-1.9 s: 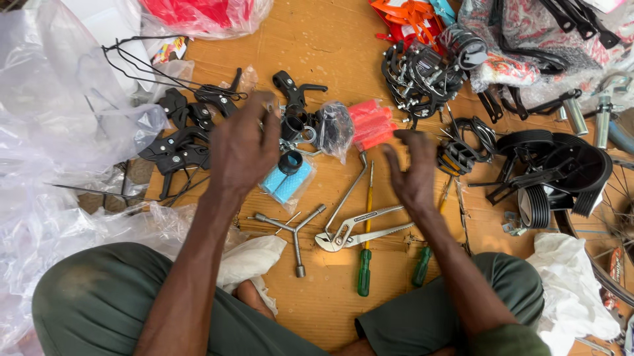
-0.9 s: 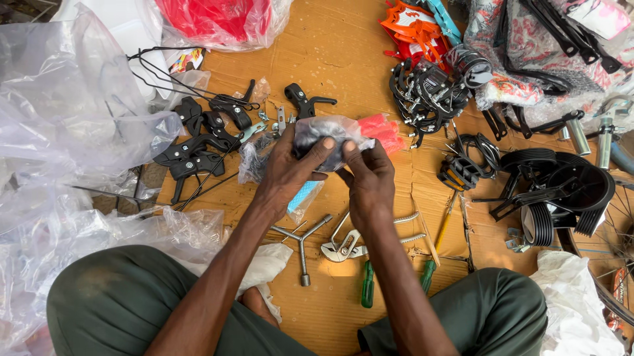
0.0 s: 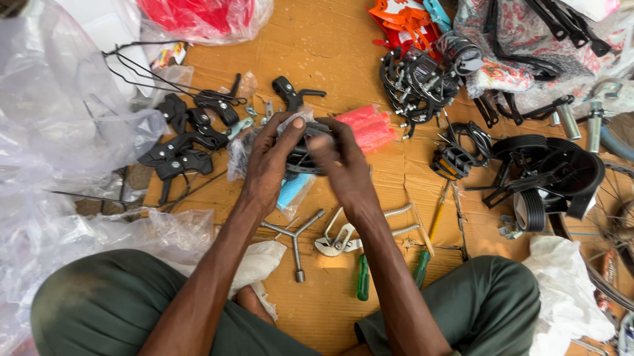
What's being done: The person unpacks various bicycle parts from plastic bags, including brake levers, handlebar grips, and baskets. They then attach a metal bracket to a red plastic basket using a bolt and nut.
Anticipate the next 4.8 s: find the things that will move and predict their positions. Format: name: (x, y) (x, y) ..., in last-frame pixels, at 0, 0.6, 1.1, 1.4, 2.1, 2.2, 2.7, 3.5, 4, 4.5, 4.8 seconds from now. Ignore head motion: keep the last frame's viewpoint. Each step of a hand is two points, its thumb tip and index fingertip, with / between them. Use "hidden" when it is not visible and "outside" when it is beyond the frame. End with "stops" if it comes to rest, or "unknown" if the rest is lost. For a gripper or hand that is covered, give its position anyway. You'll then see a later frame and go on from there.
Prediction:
black pedal with amber reflector: (451, 162) (451, 162) (451, 162) (447, 151) (446, 149) (447, 147) (510, 94) (470, 119) stops
black pedal with amber reflector: (310, 147) (415, 141) (473, 96) (441, 131) stops
clear plastic pedal bag: (297, 125) (275, 136) (276, 137) (270, 131) (269, 133) (272, 134) (275, 132) (271, 132) (228, 120) outside (7, 96)
coiled black cable: (470, 142) (470, 142) (470, 142) (470, 142) (470, 142) (470, 142) (470, 142) (474, 142) (475, 168) (474, 182) (472, 197)
large translucent plastic bag: (64, 99) (64, 99) (64, 99) (64, 99) (64, 99) (64, 99) (64, 99) (64, 99) (64, 99) (64, 99) (25, 104)
left hand: (297, 124)/(307, 121) (239, 103)/(251, 115) (249, 104)/(257, 116) (242, 101)/(248, 105) (240, 103)/(245, 103) (242, 104)/(247, 104) (247, 103)/(250, 103) (246, 103)/(252, 104) (193, 90)/(200, 94) (36, 138)/(17, 132) (100, 150)/(56, 157)
right hand: (316, 141)/(324, 124) (408, 145)/(413, 131) (455, 107)/(470, 93) (438, 159)/(461, 130) (431, 169)/(461, 148) (431, 166)/(465, 150) (490, 106)/(524, 98) (450, 162)/(472, 148) (458, 175)/(475, 173) (433, 187)/(459, 177) (302, 174)/(307, 144)

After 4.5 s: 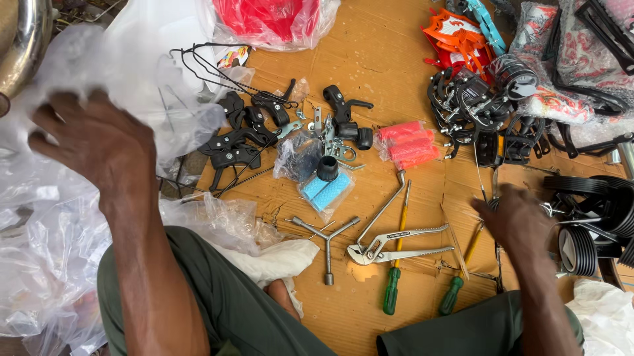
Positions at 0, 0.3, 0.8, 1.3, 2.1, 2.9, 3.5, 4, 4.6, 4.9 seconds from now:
clear plastic pedal bag: (79, 59) (110, 88) (155, 130) (194, 166) stops
black pedal with amber reflector: (300, 158) (300, 158) (313, 167) (336, 170) (349, 169) (321, 149) (317, 162) (333, 163) (366, 166) (371, 164)
clear plastic pedal bag: (297, 156) (297, 156) (319, 160) (342, 159) (356, 159) (330, 140) (322, 160) (336, 156) (359, 162) (357, 160)
left hand: (116, 119)/(102, 113) (164, 135)/(128, 137) (322, 140)/(319, 120) (344, 143)/(330, 150) (354, 153)/(353, 151) (279, 113)/(311, 127) (330, 133)/(342, 141) (319, 121)/(327, 132) (354, 140)/(355, 126) (355, 147)/(355, 139)
right hand: (471, 203)/(500, 197) (340, 174)/(348, 146) (344, 138)/(338, 138) (342, 164)/(349, 151) (371, 138)/(371, 136) (371, 141)/(370, 131) (356, 154)/(352, 149) (352, 163)/(356, 150) (382, 162)/(367, 153) (388, 162)/(369, 154)

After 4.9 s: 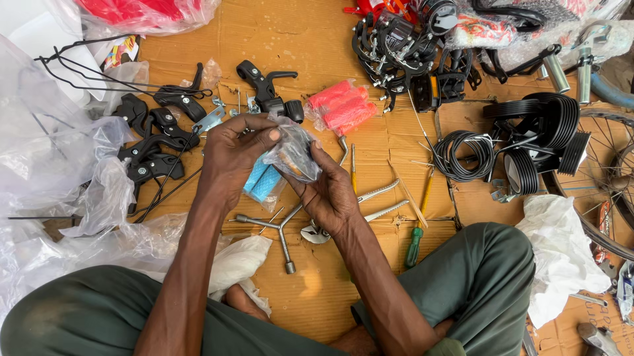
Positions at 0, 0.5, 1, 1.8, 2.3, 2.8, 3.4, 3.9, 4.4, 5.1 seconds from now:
black pedal with amber reflector: (294, 151) (295, 154) (431, 124) (459, 115) (446, 118) stops
clear plastic pedal bag: (292, 146) (268, 132) (77, 103) hidden hidden hidden hidden hidden hidden hidden
pair of blue handlebar grips: (262, 180) (262, 180) (262, 180) (262, 180) (262, 180) (262, 180) (252, 181) (252, 155) (265, 149) (264, 146)
small clear grip wrapper: (263, 185) (263, 185) (263, 185) (263, 185) (263, 185) (263, 185) (252, 185) (253, 150) (266, 145) (264, 140)
large translucent plastic bag: (42, 114) (42, 114) (42, 114) outside outside outside outside stops
left hand: (277, 136)/(276, 127) (238, 99)/(240, 103) (27, 128)/(34, 138) (41, 168)/(5, 186) outside (28, 123)/outside (216, 122)/(217, 113) (271, 168)/(259, 157) (284, 155)/(267, 159) (278, 144)/(268, 138)
right hand: (319, 143)/(299, 138) (314, 143)/(292, 141) (432, 122)/(446, 117) (446, 130)/(447, 120) (166, 205)/(162, 160) (125, 232)/(112, 222) (266, 174)/(282, 170) (273, 150)/(276, 137) (290, 139)/(297, 140) (283, 136)/(284, 131)

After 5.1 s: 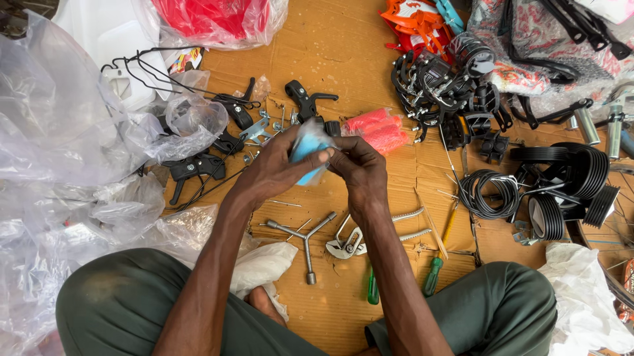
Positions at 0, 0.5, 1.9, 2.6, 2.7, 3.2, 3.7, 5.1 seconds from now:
pair of blue handlebar grips: (310, 156) (321, 171) (322, 175) (305, 177) (318, 160) (309, 157) (325, 146) (325, 190)
small clear grip wrapper: (311, 150) (321, 162) (322, 160) (305, 159) (323, 143) (305, 162) (310, 145) hidden
pair of red handlebar grips: (371, 123) (371, 123) (371, 123) (371, 123) (371, 123) (371, 123) (371, 123) (339, 144)
small clear grip wrapper: (369, 123) (369, 123) (369, 123) (369, 123) (369, 123) (369, 123) (369, 123) (337, 146)
left hand: (324, 156)/(311, 149) (316, 151)/(310, 147) (328, 151)/(325, 162) (293, 123)/(303, 139) (303, 128)/(301, 145) (286, 120)/(290, 155) (305, 135)/(306, 132) (325, 133)/(315, 116)
right hand: (327, 149)/(328, 144) (340, 139)/(338, 139) (346, 136)/(346, 140) (320, 146)/(319, 149) (336, 137)/(333, 142) (318, 160)/(316, 151) (344, 146)/(340, 139) (360, 134)/(359, 125)

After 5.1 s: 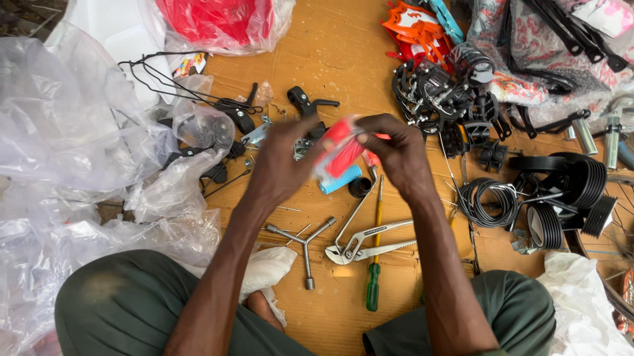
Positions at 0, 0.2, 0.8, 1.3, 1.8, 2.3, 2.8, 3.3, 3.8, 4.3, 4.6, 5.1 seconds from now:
pair of red handlebar grips: (340, 148) (323, 154) (303, 184) (301, 198) (315, 169) (303, 178) (305, 193) (313, 199) (303, 202) (348, 175) (321, 165) (308, 178)
small clear grip wrapper: (337, 150) (323, 152) (304, 174) (303, 181) (319, 157) (315, 154) (310, 173) (320, 184) (314, 181) (200, 127) (97, 157) hidden
large translucent plastic bag: (77, 114) (77, 114) (77, 114) (77, 114) (77, 114) (77, 114) (77, 114) (77, 114) (77, 114) (77, 114) (77, 114) (60, 115)
left hand: (325, 137)/(315, 120) (326, 145)/(326, 138) (314, 150)/(306, 151) (316, 150)/(307, 153) (329, 191)/(326, 198) (333, 175)/(316, 150) (330, 196)/(312, 168) (337, 209)/(321, 166) (325, 192)/(313, 174) (173, 121)/(192, 142) (122, 155)/(73, 185) (111, 128)/(42, 168)
right hand: (360, 139)/(359, 130) (340, 137)/(342, 129) (314, 165)/(319, 154) (315, 157)/(317, 153) (343, 140)/(345, 144) (340, 156)/(341, 152) (326, 158)/(328, 155) (333, 166)/(328, 166) (328, 172)/(328, 157) (372, 152)/(372, 151) (360, 148)/(363, 142) (387, 153)/(400, 149)

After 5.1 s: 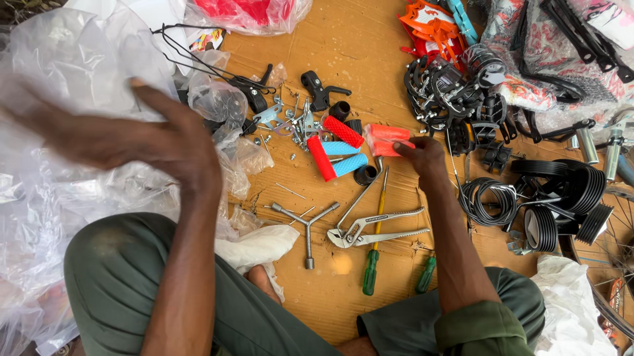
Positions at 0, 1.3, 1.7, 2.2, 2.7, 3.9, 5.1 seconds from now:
orange handlebar grip: (389, 134) (313, 138) (319, 136) (328, 150) (330, 138) (335, 151) (420, 157)
orange handlebar grip: (390, 148) (315, 154) (322, 155) (471, 207) (468, 250) stops
small clear grip wrapper: (386, 140) (314, 141) (319, 141) (317, 144) (316, 153) (323, 156) (316, 139)
large translucent plastic bag: (89, 74) (96, 93) stops
left hand: (135, 93)/(69, 124) (319, 141)/(317, 141) (328, 139)/(325, 144) (299, 128)/(307, 128) (294, 120)/(297, 124) (322, 136)/(313, 125) (281, 126)/(286, 116)
right hand: (396, 147)/(409, 144) (321, 144)/(322, 137) (332, 138)/(332, 140) (378, 132)/(374, 135) (327, 156)/(330, 131) (339, 152)/(335, 150) (431, 141)/(420, 133)

